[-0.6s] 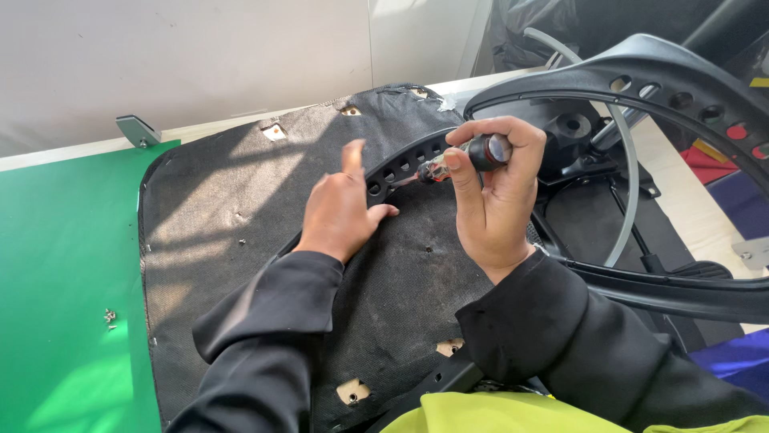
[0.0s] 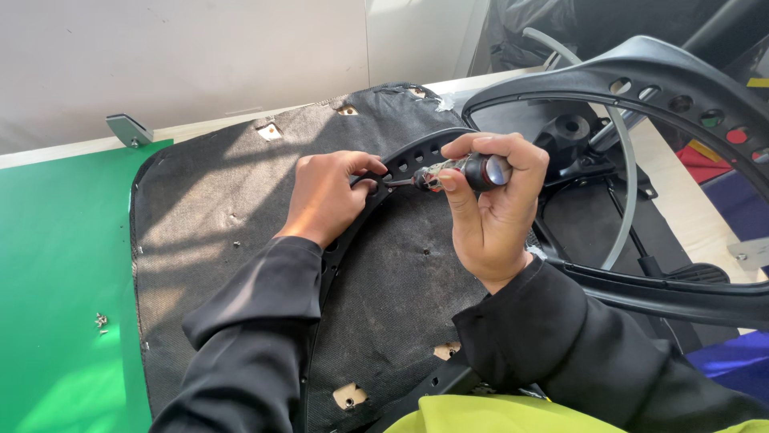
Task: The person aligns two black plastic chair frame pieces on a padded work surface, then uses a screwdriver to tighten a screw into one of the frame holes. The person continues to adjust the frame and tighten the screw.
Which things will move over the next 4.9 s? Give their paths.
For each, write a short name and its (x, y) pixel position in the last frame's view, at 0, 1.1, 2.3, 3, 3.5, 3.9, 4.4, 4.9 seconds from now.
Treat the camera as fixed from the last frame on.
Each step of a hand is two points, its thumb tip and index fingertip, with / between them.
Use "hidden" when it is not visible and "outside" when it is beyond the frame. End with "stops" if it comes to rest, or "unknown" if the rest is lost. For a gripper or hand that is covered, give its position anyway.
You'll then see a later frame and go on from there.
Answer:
screwdriver with black and clear handle: (460, 174) hidden (429, 170) (432, 159) (428, 171) (435, 157) (449, 161) (439, 144)
left hand: (373, 185)/(381, 172) (369, 186)/(382, 170) (403, 192)/(411, 180) (399, 183)/(412, 169) (405, 198)/(425, 174) (401, 181)/(419, 168) (413, 190)/(422, 170) (403, 176)/(421, 156)

